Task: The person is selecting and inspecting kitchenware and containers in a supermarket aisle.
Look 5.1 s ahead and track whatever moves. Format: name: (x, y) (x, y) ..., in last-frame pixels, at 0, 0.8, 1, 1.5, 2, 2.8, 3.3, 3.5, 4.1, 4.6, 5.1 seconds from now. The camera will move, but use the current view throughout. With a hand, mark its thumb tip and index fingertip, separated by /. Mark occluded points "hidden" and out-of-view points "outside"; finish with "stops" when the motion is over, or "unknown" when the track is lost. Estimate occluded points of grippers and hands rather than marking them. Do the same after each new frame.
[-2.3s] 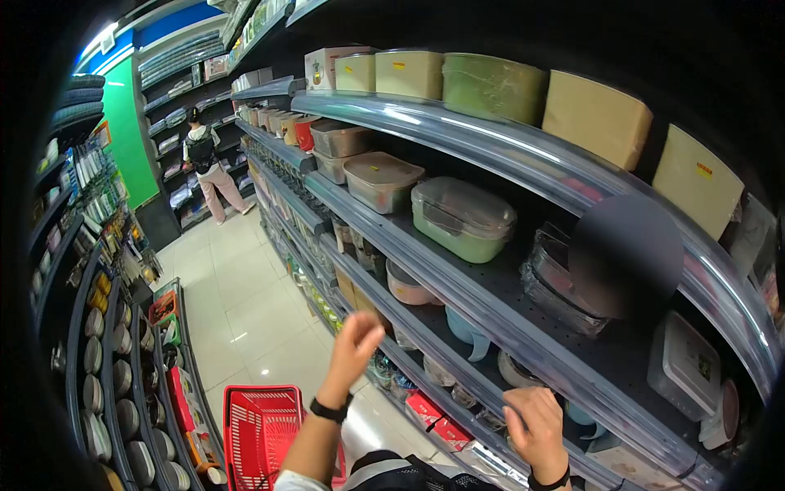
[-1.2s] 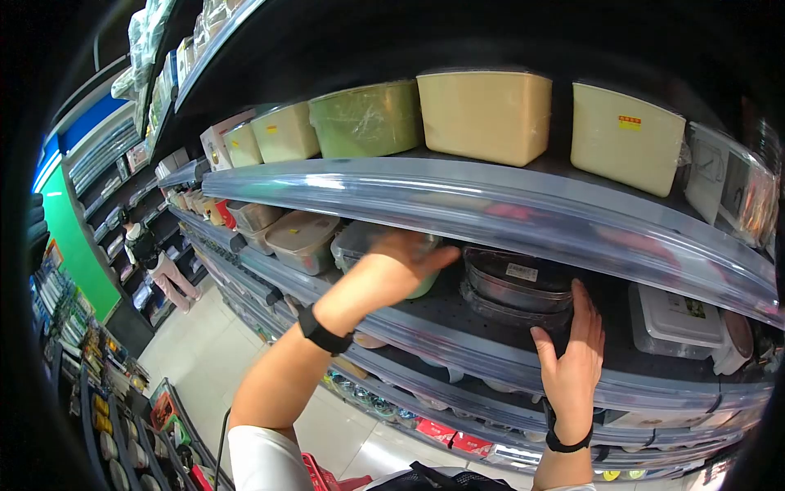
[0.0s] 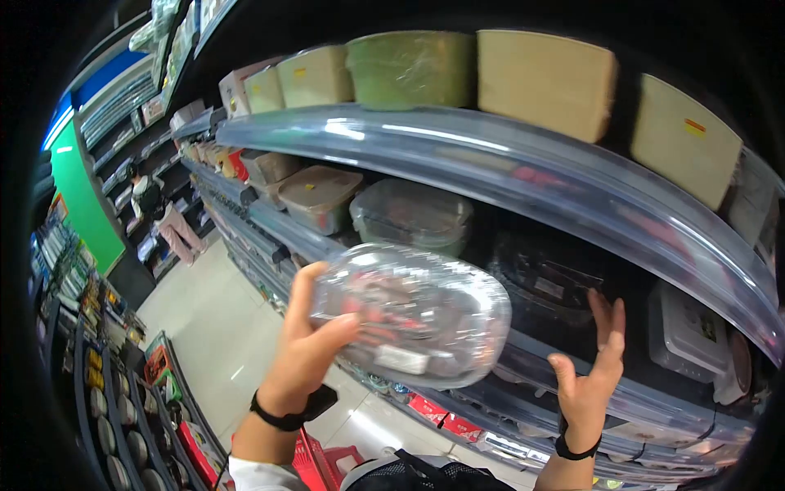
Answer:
dark plastic-wrapped lunch box: (411, 314) (289, 472) (302, 472) (304, 459) (302, 459) hidden hidden hidden hidden (302, 461) (302, 461)
green lunch box with clear lid: (412, 217) (412, 217) (412, 217) (412, 217) (412, 217) (412, 217) (412, 217) (412, 232) (416, 235) (263, 294) (242, 451)
left hand: (350, 316)/(334, 266) (274, 472)/(274, 475) (284, 466)/(279, 472) (286, 456)/(281, 459) (286, 460)/(281, 462) (260, 300)/(264, 292) (361, 191)/(363, 201) (373, 192)/(362, 185) (361, 216)/(348, 187) (213, 308)/(235, 286) (229, 453)/(221, 462)
right hand: (543, 351)/(614, 296) (416, 312)/(433, 299) (391, 312)/(408, 308) (408, 318)/(423, 317) (403, 320)/(416, 316) (442, 323)/(457, 303) (452, 326)/(472, 301) (451, 328)/(472, 301) (445, 331)/(466, 290) (440, 333)/(462, 297) (447, 316)/(455, 297)

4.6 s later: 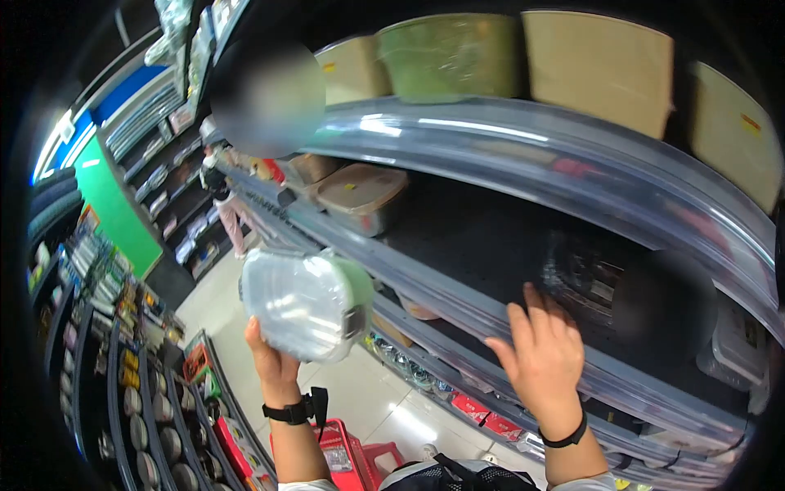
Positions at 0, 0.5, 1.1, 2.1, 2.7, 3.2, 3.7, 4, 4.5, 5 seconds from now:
green lunch box with clear lid: (304, 303) (276, 447) (335, 476) (346, 488) stops
steel container with cream lid: (362, 196) (362, 196) (362, 196) (362, 196) (362, 196) (364, 194) (374, 192) (365, 195) (272, 357) (318, 478)
left hand: (252, 317)/(274, 293) (266, 452)/(257, 460) (327, 473)/(316, 477) (332, 489)/(331, 490) (271, 334)/(271, 329) (327, 185)/(324, 201) (341, 170)/(322, 166) (320, 176)/(310, 167) (245, 364)/(254, 357) (299, 479)/(297, 484)
right hand: (492, 341)/(516, 304) (499, 322)/(507, 303) (438, 330)/(458, 319) (518, 320)/(530, 305) (483, 330)/(507, 309) (491, 332)/(517, 308) (493, 330)/(519, 308) (493, 331)/(519, 308) (487, 327)/(505, 306) (446, 326)/(467, 318)

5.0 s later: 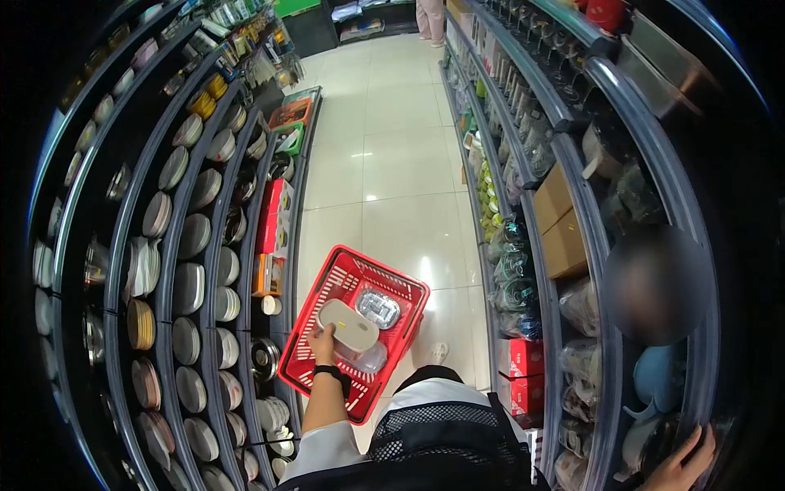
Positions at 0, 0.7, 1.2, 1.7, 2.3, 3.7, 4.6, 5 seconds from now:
steel container with cream lid: (347, 328) (343, 354) (341, 355) hidden hidden (336, 347) stops
blue lidded bowl with handle: (660, 377) (660, 377) (660, 377) (660, 377) hidden (587, 413) (356, 308) (364, 298)
left hand: (329, 320)/(320, 320) (329, 345)/(324, 341) (337, 335)/(326, 330) (464, 284)/(464, 266) (640, 439)/(646, 424) (535, 448)/(540, 445) (360, 331)/(367, 334) (371, 317)/(376, 319)

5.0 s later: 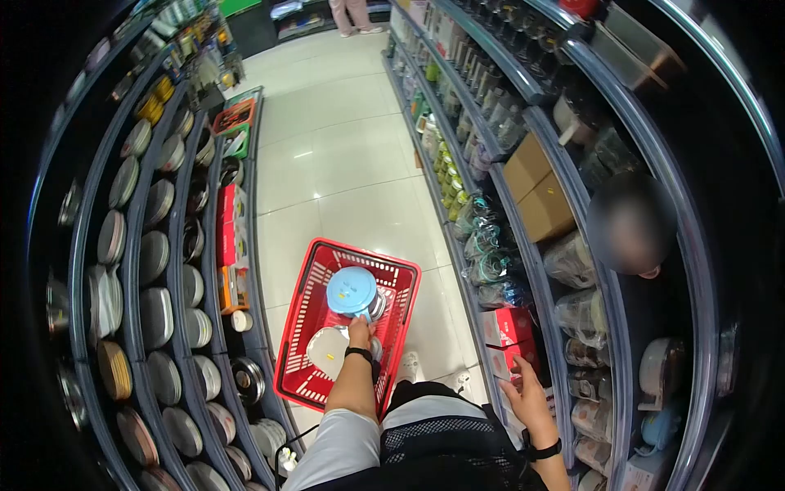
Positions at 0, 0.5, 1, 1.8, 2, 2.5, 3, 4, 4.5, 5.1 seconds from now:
cream bowl with clear lid: (662, 369) (662, 369) (662, 369) hidden hidden hidden (657, 389) (335, 358) (323, 358) (328, 355)
left hand: (360, 310)/(366, 311) (370, 318)/(373, 316) (378, 322)/(379, 315) (656, 430)/(656, 413) (656, 431)/(653, 417) (664, 370)/(667, 359) (676, 383)/(673, 350) (331, 370)/(307, 367) (309, 367)/(295, 361) (323, 374)/(315, 360)
right hand: (500, 380)/(516, 354) (516, 385)/(530, 363) (620, 417)/(633, 401) (655, 455)/(656, 453) (651, 454)/(651, 452) (643, 432)/(643, 427) (654, 414)/(661, 405) (510, 408)/(511, 396) (468, 395)/(467, 381) (466, 396)/(466, 382)

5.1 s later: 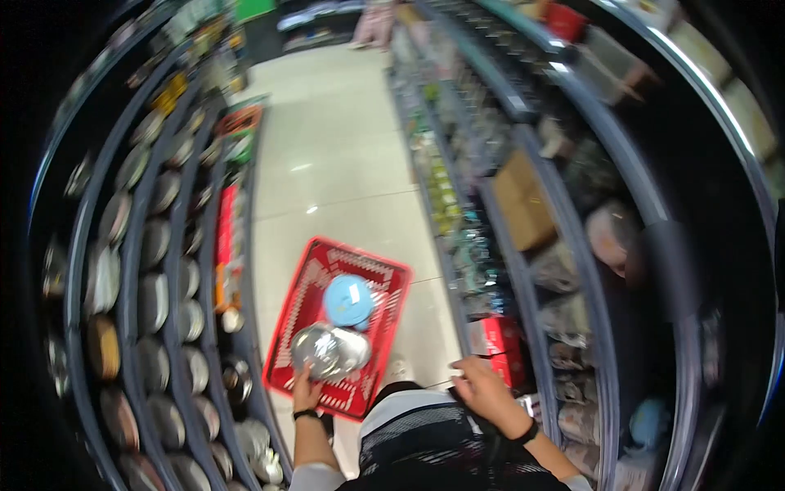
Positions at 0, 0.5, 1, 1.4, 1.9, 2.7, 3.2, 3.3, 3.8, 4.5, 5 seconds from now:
cream bowl with clear lid: (319, 351) (343, 357) hidden hidden hidden (320, 356) stops
blue lidded bowl with handle: (649, 420) (649, 420) hidden hidden hidden (637, 391) (426, 344) (391, 332) (366, 314) (358, 328) (356, 331)
left hand: (313, 366)/(306, 353) (324, 343)/(309, 330) (525, 363)/(532, 354) (629, 438)/(634, 429) (648, 434)/(644, 437) (626, 404)/(612, 417) (416, 365)/(431, 374) (388, 352)/(404, 361) (363, 333)/(368, 346) (363, 349)/(362, 351) (369, 359)/(355, 353)
right hand: (454, 378)/(454, 364) (523, 389)/(527, 375) (642, 445)/(653, 445) (633, 450)/(634, 448) (628, 448)/(626, 445) (628, 447)/(629, 439) (605, 417)/(605, 410) (594, 408)/(594, 401) (541, 359)/(539, 350) (570, 314)/(576, 299) (625, 265)/(630, 261)

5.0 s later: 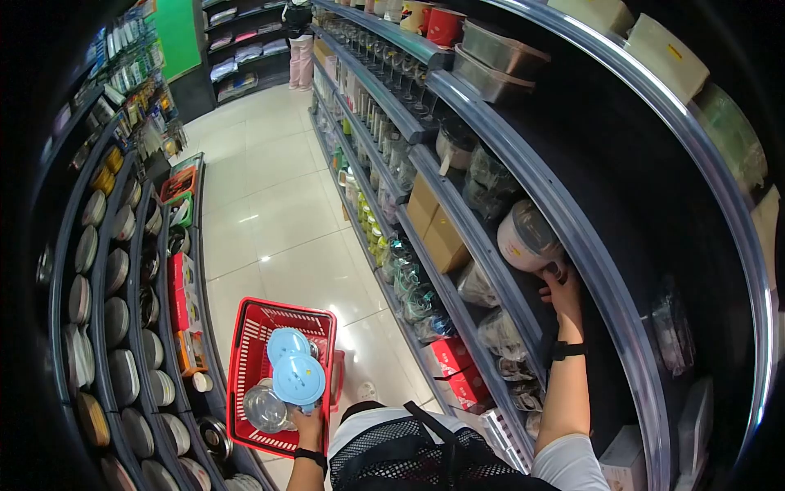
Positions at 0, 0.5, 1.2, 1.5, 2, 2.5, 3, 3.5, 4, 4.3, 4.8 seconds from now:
pink bowl with clear lid: (530, 238) (553, 265) (440, 392) (365, 404) (267, 356) (261, 328) (260, 339) (258, 339) (262, 341) (263, 338) (273, 327)
left hand: (315, 404)/(302, 399) (307, 406)/(290, 399) (442, 438)/(405, 368) (390, 438)/(339, 377) (293, 371)/(238, 341) (281, 327)/(242, 311) (278, 345)/(242, 324) (269, 348)/(237, 331) (253, 376)/(227, 370) (268, 351)/(242, 341) (326, 306)/(305, 287)
right hand: (544, 269)/(552, 262) (570, 295)/(571, 298) (488, 401)/(493, 389) (409, 408)/(408, 401) (351, 385)/(339, 357) (392, 373)/(390, 351) (394, 367)/(393, 347) (417, 303)/(428, 283) (482, 174)/(521, 169) (504, 175)/(523, 171) (544, 229)/(556, 225)

